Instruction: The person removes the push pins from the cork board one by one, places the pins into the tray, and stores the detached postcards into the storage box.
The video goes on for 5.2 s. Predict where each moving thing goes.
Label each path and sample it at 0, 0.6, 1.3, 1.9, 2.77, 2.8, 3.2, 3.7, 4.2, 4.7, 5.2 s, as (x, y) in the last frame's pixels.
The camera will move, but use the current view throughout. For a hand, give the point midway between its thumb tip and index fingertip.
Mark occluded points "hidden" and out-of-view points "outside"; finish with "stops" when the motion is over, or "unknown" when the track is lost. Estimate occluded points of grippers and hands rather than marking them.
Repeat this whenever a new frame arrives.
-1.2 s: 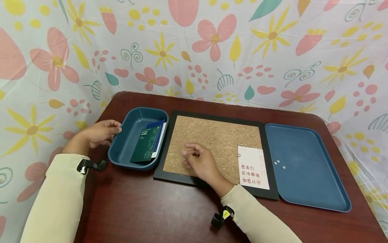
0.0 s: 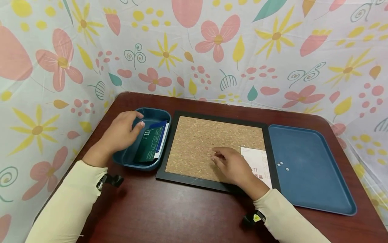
left hand: (150, 121) (185, 146) (216, 179) (234, 192) (252, 194) stops
right hand: (219, 154) (241, 153) (251, 156) (249, 156) (247, 157) (248, 157) (248, 157) (248, 157) (248, 157) (250, 156) (251, 155)

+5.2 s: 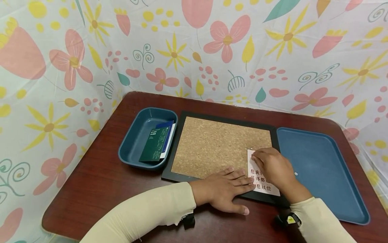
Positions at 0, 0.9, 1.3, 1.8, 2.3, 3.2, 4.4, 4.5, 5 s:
small silver push pin: (252, 157) (265, 160) (271, 160) (279, 161) (285, 163) (290, 166) hidden hidden hidden
right hand: (259, 158) (272, 161) (278, 161) (285, 163) (292, 164) (296, 167) (292, 161) (290, 160) (279, 156)

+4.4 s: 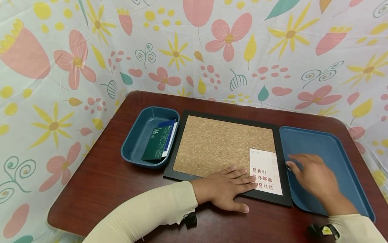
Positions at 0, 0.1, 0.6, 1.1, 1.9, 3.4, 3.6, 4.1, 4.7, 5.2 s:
white postcard with red writing: (265, 171) (265, 171) (265, 171) (265, 171) (267, 170) (262, 163) (262, 164) (261, 165) stops
right hand: (295, 160) (293, 159) (281, 155) (280, 153) (284, 166) (281, 169) (281, 169) (281, 172) stops

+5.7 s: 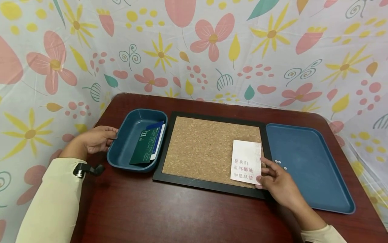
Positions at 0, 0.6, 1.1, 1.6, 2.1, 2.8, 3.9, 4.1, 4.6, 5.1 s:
white postcard with red writing: (246, 162) (239, 157) (230, 153) (224, 150) (215, 148) (204, 146) (188, 143) (184, 143) (175, 142) (167, 141)
right hand: (265, 167) (257, 162) (248, 158) (242, 156) (234, 154) (223, 151) (206, 149) (202, 148) (193, 147) (185, 145)

